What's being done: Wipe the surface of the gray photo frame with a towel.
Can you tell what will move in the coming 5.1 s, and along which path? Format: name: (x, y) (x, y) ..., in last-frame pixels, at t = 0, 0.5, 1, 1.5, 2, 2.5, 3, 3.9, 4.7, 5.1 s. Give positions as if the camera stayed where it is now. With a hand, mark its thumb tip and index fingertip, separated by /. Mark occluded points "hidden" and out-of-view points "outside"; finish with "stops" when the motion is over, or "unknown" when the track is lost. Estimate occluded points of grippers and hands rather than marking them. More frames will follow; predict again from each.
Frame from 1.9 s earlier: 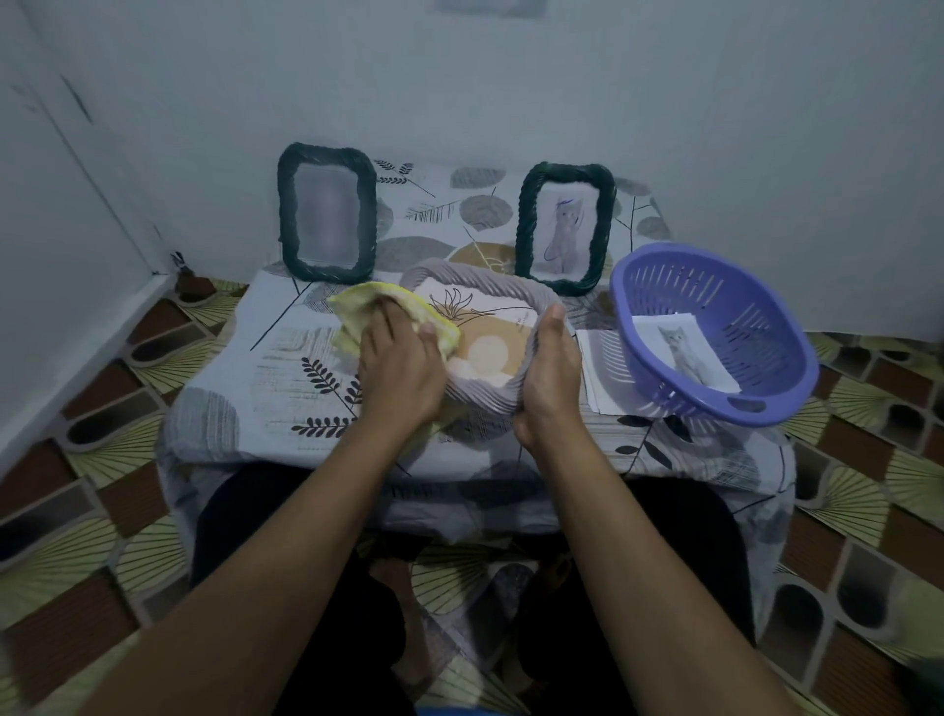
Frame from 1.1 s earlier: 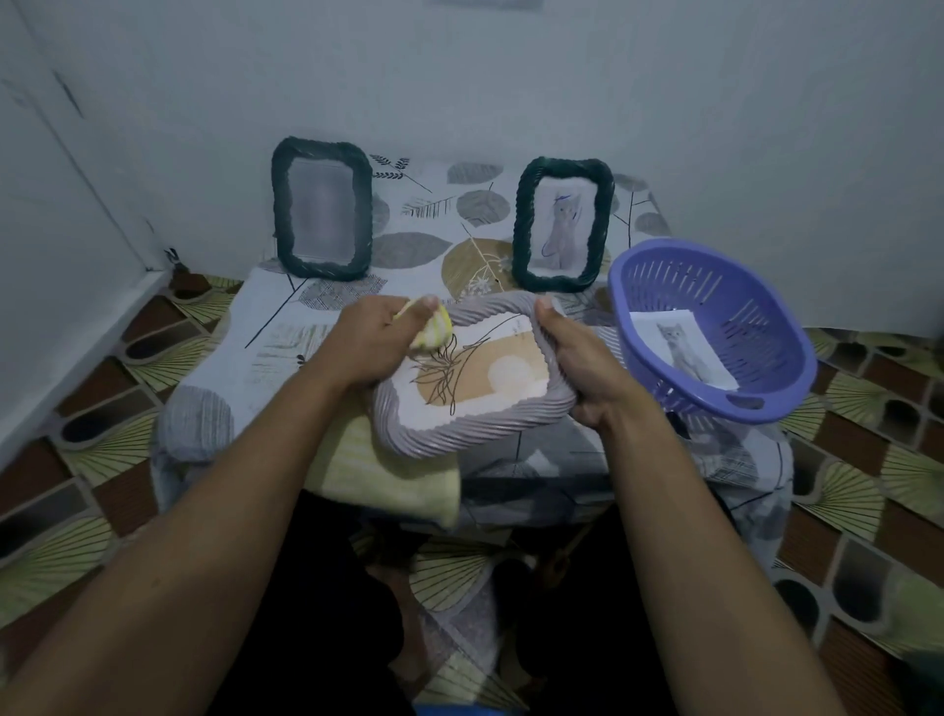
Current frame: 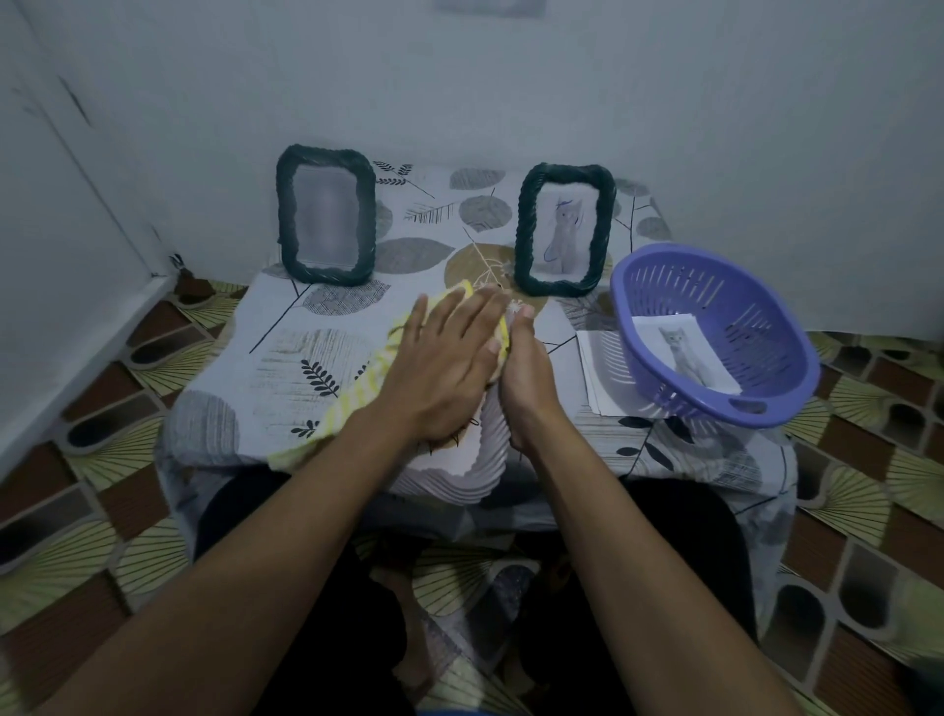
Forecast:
gray photo frame: (460, 431) (466, 370) (495, 380) (481, 383) (473, 382) (500, 358) (484, 344) (470, 351) (496, 349) (529, 345)
yellow striped towel: (366, 388) (378, 449) (378, 451) (349, 392) (309, 360) stops
left hand: (489, 340)/(501, 292) (387, 275)/(388, 307) (430, 439)/(406, 367) (342, 350)/(313, 328) (393, 358)/(396, 285) (453, 337)/(458, 310) (441, 327)/(448, 333) (496, 386)/(442, 329) (486, 324)/(465, 339) (480, 339)/(492, 355)
right hand: (523, 303)/(475, 312) (551, 287)/(505, 325) (584, 327)/(545, 332) (566, 332)/(524, 337) (553, 328)/(512, 346) (573, 322)/(526, 339) (552, 327)/(531, 331) (490, 364)/(496, 342) (552, 335)/(519, 340) (500, 349)/(482, 348)

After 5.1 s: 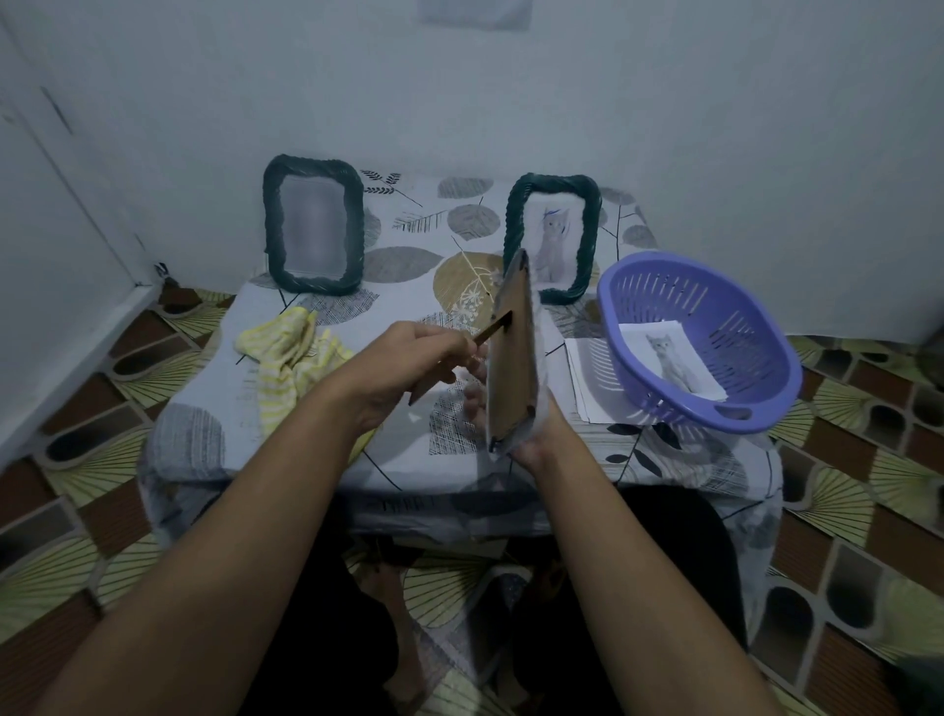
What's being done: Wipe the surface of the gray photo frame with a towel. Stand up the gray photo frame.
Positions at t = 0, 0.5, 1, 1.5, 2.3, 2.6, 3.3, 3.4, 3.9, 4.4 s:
gray photo frame: (518, 354) (483, 355) (468, 330) (441, 249) (439, 233) stops
left hand: (468, 349)/(481, 365) (427, 370)/(425, 386) (409, 309)/(439, 328) (386, 225)/(418, 238) (386, 209)/(422, 225) (381, 205)/(420, 226) (382, 204)/(399, 237) (390, 223)/(386, 246) (515, 297)/(505, 256) (515, 284)/(511, 246)
right hand: (489, 358)/(472, 357) (518, 339)/(509, 330) (508, 306)/(516, 289) (472, 244)/(493, 216) (465, 245)/(485, 225) (467, 252)/(489, 229) (470, 263)/(490, 236) (480, 271)/(490, 248) (550, 284)/(585, 274) (556, 275)/(587, 277)

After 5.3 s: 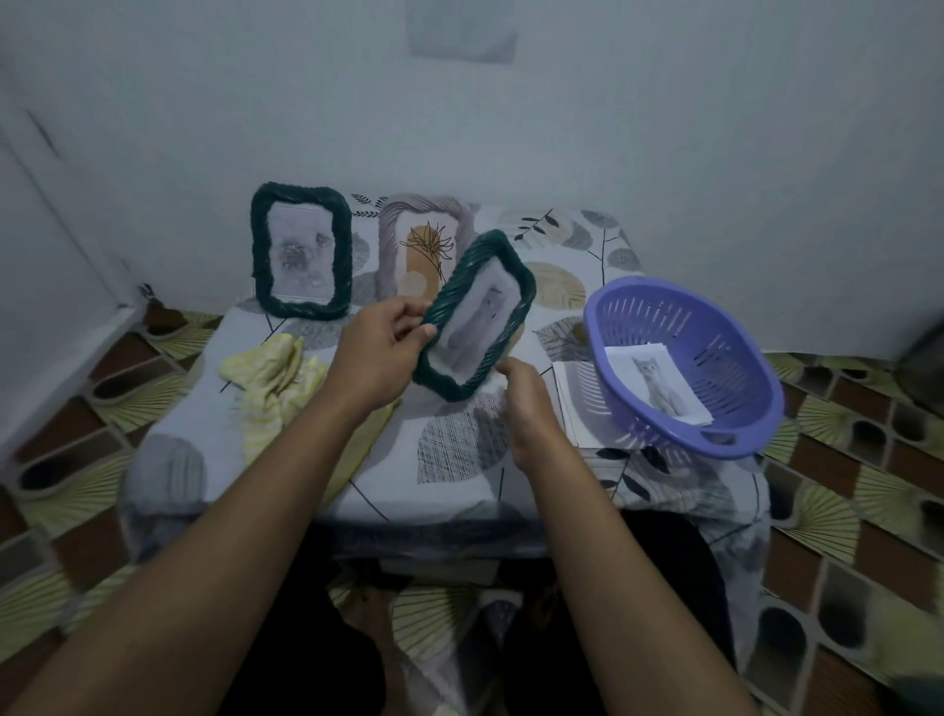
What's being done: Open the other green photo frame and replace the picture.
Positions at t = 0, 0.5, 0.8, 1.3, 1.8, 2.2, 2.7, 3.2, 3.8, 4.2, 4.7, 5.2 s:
green photo frame: (474, 316) (475, 344) (479, 354) (469, 371) (472, 366) (474, 392) (461, 406) stops
brown cardboard frame backing: hidden (470, 341) (476, 346) (468, 371) (472, 365) (473, 391) (461, 406) stops
left hand: (431, 327)/(437, 310) (444, 390)/(444, 366) (469, 354)/(461, 362) (404, 340)/(426, 360) (451, 346)/(435, 352) (459, 397)/(428, 381) (450, 405)/(406, 390) (453, 408)/(401, 344) (428, 353)/(426, 345) (426, 345)/(425, 354) (434, 354)/(416, 348) (451, 397)/(409, 353)
right hand: (492, 363)/(481, 366) (481, 319)/(494, 338) (511, 335)/(508, 344) (528, 335)/(515, 344) (496, 342)/(509, 339) (470, 400)/(524, 365) (471, 411)/(508, 384) (460, 406)/(476, 361) (463, 405)/(471, 368) (463, 405)/(472, 367) (461, 404)/(472, 366) (473, 392)/(471, 368)

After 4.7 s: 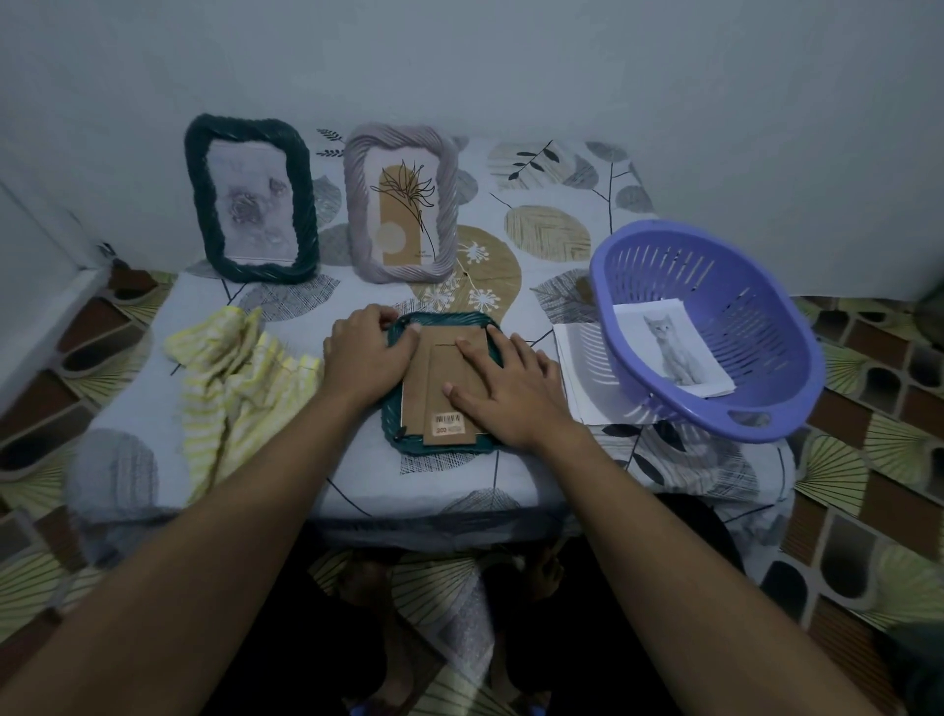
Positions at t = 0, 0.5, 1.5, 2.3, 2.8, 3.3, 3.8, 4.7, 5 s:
left hand: (416, 322)/(396, 315) (437, 374)/(387, 321) (437, 373)/(391, 325) (437, 373)/(388, 323) (439, 376)/(390, 328) (425, 445)/(411, 404) (407, 458)/(402, 429) (406, 386)/(411, 373) (427, 364)/(378, 326)
right hand: (449, 381)/(460, 335) (462, 366)/(459, 337) (488, 319)/(492, 317) (480, 333)/(489, 318) (457, 385)/(454, 347) stops

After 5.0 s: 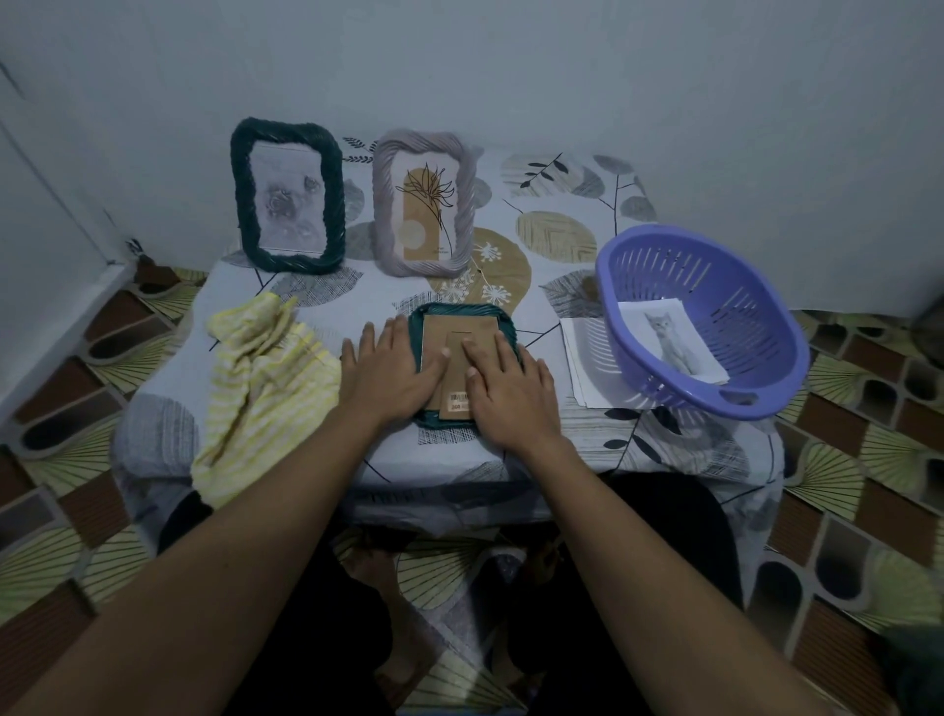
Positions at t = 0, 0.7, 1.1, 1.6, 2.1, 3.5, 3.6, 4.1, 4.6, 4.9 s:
brown cardboard frame backing: (459, 366) (459, 366) (459, 366) (459, 366) (459, 366) (501, 364) (501, 363) (501, 363) (501, 359) (499, 351)
left hand: (444, 347)/(399, 313) (452, 358)/(404, 316) (452, 357)/(407, 318) (452, 357)/(405, 317) (452, 357)/(407, 318) (494, 356)/(457, 329) (493, 356)/(456, 331) (495, 356)/(457, 331) (490, 353)/(458, 332) (481, 348)/(459, 332)
right hand: (473, 367)/(468, 335) (497, 375)/(518, 347) (498, 395)/(523, 369) (519, 386)/(524, 383) (510, 395)/(521, 381) (536, 377)/(543, 354) (536, 373)/(541, 354) (543, 367)/(539, 355) (538, 357)/(539, 348) (528, 344)/(532, 331)

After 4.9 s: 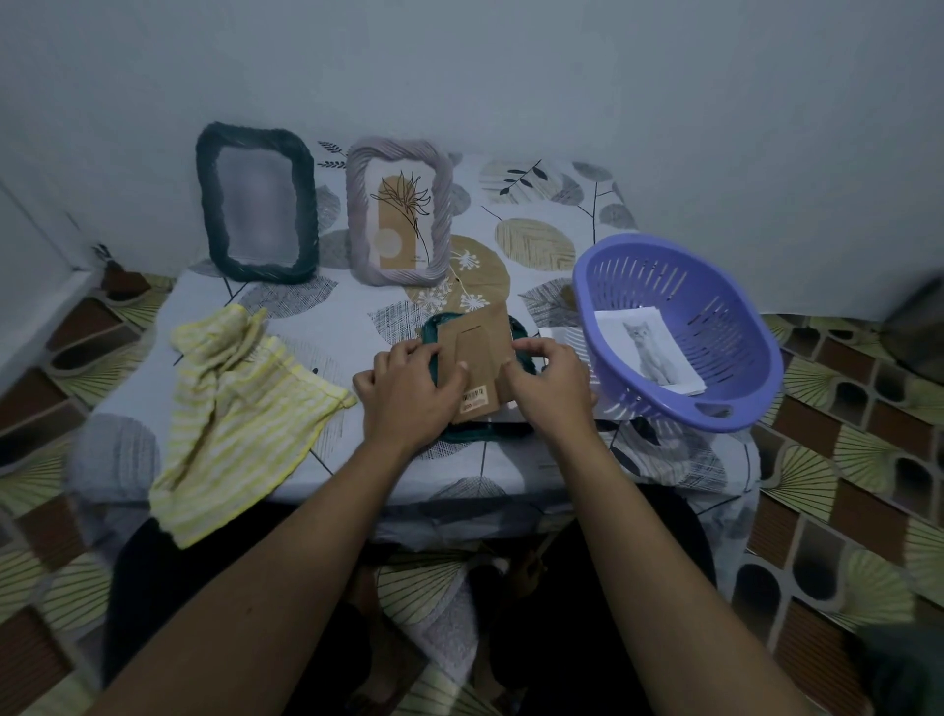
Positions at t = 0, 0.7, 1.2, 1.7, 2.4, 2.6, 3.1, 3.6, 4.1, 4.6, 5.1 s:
brown cardboard frame backing: (476, 363) (434, 351) (345, 374) (342, 381) stops
white paper with cat drawing: hidden (454, 393) (454, 393) (454, 393) (476, 378) (478, 377) (504, 346) (559, 337) (594, 371) (588, 385) (598, 401)
left hand: (458, 360)/(436, 344) (418, 348)/(397, 333) (338, 372)/(310, 356) (328, 380)/(302, 349) (456, 365)/(429, 372) (448, 372)/(435, 366) (462, 334)/(464, 331) (519, 331)/(520, 328) (571, 358)/(564, 365) (563, 331)/(566, 353) (593, 340)/(589, 352)
right hand: (505, 356)/(509, 343) (468, 353)/(470, 343) (373, 388)/(378, 375) (376, 390)/(380, 386) (512, 374)/(519, 355) (505, 380)/(519, 356) (535, 338)/(523, 325) (604, 339)/(608, 326) (604, 316)/(612, 307) (596, 316)/(593, 339) (621, 367)/(633, 364)

